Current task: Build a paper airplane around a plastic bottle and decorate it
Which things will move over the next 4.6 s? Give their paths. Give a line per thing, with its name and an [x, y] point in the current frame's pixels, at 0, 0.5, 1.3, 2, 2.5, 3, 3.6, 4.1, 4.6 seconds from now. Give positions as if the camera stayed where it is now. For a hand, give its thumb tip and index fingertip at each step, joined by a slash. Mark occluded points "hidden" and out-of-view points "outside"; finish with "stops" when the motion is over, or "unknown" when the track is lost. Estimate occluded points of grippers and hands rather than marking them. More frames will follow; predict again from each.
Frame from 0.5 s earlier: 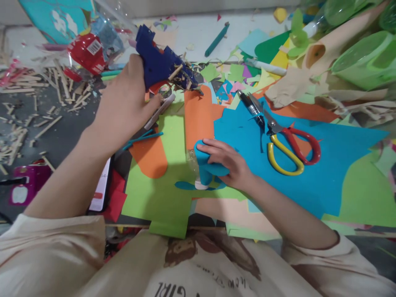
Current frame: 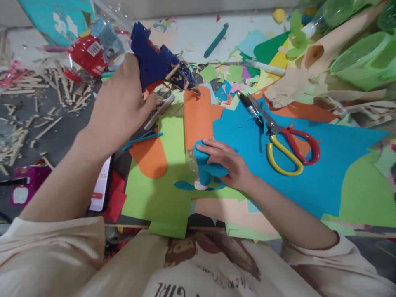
dark blue hot glue gun: [153, 62] [143, 64] [158, 63] [142, 71] [60, 115] [66, 120] [75, 128] stops
plastic bottle wrapped in orange paper: [199, 132] [199, 132] [199, 132] [199, 132] [199, 132] [199, 132] [200, 135] [196, 142] [197, 147]
blue paper tail piece: [207, 163] [206, 164] [206, 164] [207, 164] [205, 163] [206, 164] [225, 139] [220, 143] [219, 149]
left hand: [153, 99]/[143, 76] [145, 101]/[133, 75] [152, 101]/[143, 77] [150, 101]/[124, 76] [74, 137]/[51, 118] unknown
right hand: [209, 169]/[204, 169] [210, 167]/[203, 169] [210, 167]/[204, 169] [210, 167]/[202, 169] [208, 168]/[204, 169] [208, 169]/[204, 169] [224, 137]/[222, 132] [213, 147]/[212, 145] [212, 149]/[215, 153]

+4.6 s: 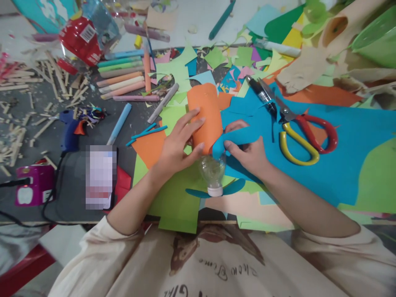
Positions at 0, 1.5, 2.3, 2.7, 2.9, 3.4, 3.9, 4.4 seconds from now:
plastic bottle wrapped in orange paper: [208, 137] [208, 145] stops
blue paper tail piece: [230, 139] [207, 96] stops
left hand: [205, 146]/[208, 121] [208, 156]/[212, 128] [207, 156]/[212, 129] [207, 156]/[212, 128] [207, 156]/[213, 128] [207, 153]/[208, 129] [206, 136]/[206, 106] [208, 136]/[205, 99]
right hand: [223, 140]/[226, 143] [211, 91]/[212, 102] [201, 93]/[204, 105] [204, 96]/[208, 106] [208, 102]/[222, 109] [212, 133]/[209, 110] [207, 132]/[205, 101] [207, 131]/[206, 96]

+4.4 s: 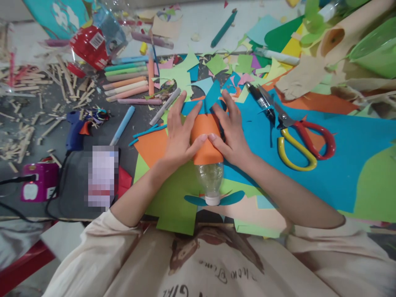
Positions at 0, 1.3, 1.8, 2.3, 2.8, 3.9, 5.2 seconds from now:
left hand: [207, 140]/[205, 104] [203, 142]/[201, 115] [205, 141]/[204, 109] [205, 139]/[206, 107] [206, 139]/[206, 108] [205, 140]/[203, 105] [206, 140]/[203, 105]
right hand: [207, 135]/[206, 101] [205, 136]/[200, 106] [206, 138]/[204, 107] [206, 137]/[204, 112] [206, 137]/[204, 114] [203, 137]/[205, 101] [205, 136]/[206, 101]

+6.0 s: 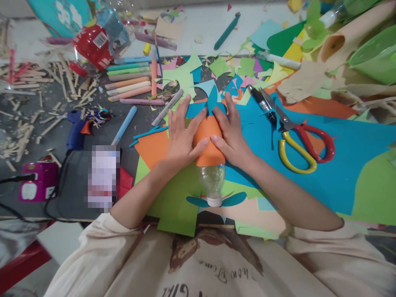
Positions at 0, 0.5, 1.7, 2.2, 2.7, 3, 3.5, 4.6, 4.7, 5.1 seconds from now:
right hand: [206, 139]/[210, 104] [211, 140]/[224, 98] [209, 139]/[206, 110] [210, 139]/[207, 108] [209, 138]/[205, 106] [209, 138]/[208, 104] [208, 136]/[205, 116] [207, 137]/[205, 106] [208, 137]/[205, 106] [208, 138]/[209, 106]

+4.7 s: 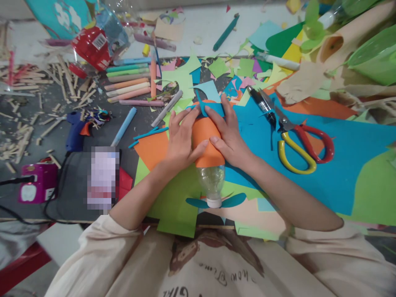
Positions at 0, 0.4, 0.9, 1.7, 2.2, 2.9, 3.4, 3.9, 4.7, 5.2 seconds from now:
plastic bottle wrapped in orange paper: [209, 151] [209, 151] [209, 151] [209, 151] [209, 151] [209, 151] [209, 151] [210, 149] [209, 108] [209, 108]
blue paper tail piece: [205, 108] [210, 105] [210, 105] [210, 105] [210, 106] [210, 105] [210, 105] [218, 56] stops
orange paper wing with blue edge: [152, 148] [152, 148] [152, 148] [152, 148] [152, 148] [152, 148] [152, 148] [152, 148] [165, 156] [225, 144]
left hand: [206, 145]/[200, 111] [208, 144]/[204, 109] [206, 144]/[199, 108] [206, 142]/[205, 109] [207, 144]/[202, 109] [207, 143]/[203, 108] [206, 143]/[209, 115] [206, 139]/[211, 143] [158, 135]/[154, 138] [198, 139]/[215, 142]
right hand: [207, 138]/[204, 107] [208, 139]/[208, 108] [207, 139]/[206, 108] [208, 140]/[206, 113] [208, 141]/[206, 109] [209, 139]/[205, 109] [211, 138]/[213, 108] [223, 161]/[215, 158] [235, 137]/[220, 126] [241, 184]/[220, 177]

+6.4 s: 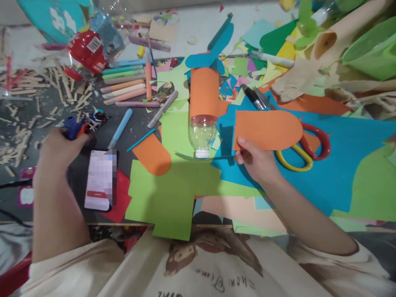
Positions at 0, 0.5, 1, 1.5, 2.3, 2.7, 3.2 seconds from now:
dark blue hot glue gun: [78, 125] [156, 111] [173, 130] [178, 132] [176, 133] [176, 132] [174, 130]
orange paper wing with blue edge: [266, 130] [260, 131] [251, 131] [250, 131] [250, 132] [249, 133] [248, 135]
left hand: [101, 133]/[70, 136] [170, 137]/[146, 123] [173, 143]/[164, 131] [173, 145]/[166, 137] [170, 145]/[166, 138] [170, 145]/[164, 137] [169, 143]/[162, 134]
right hand: [237, 135]/[240, 144] [241, 131]/[236, 155] [228, 137]/[234, 159] [227, 139]/[235, 162] [227, 140]/[235, 163] [225, 141]/[239, 167] [224, 144]/[237, 168]

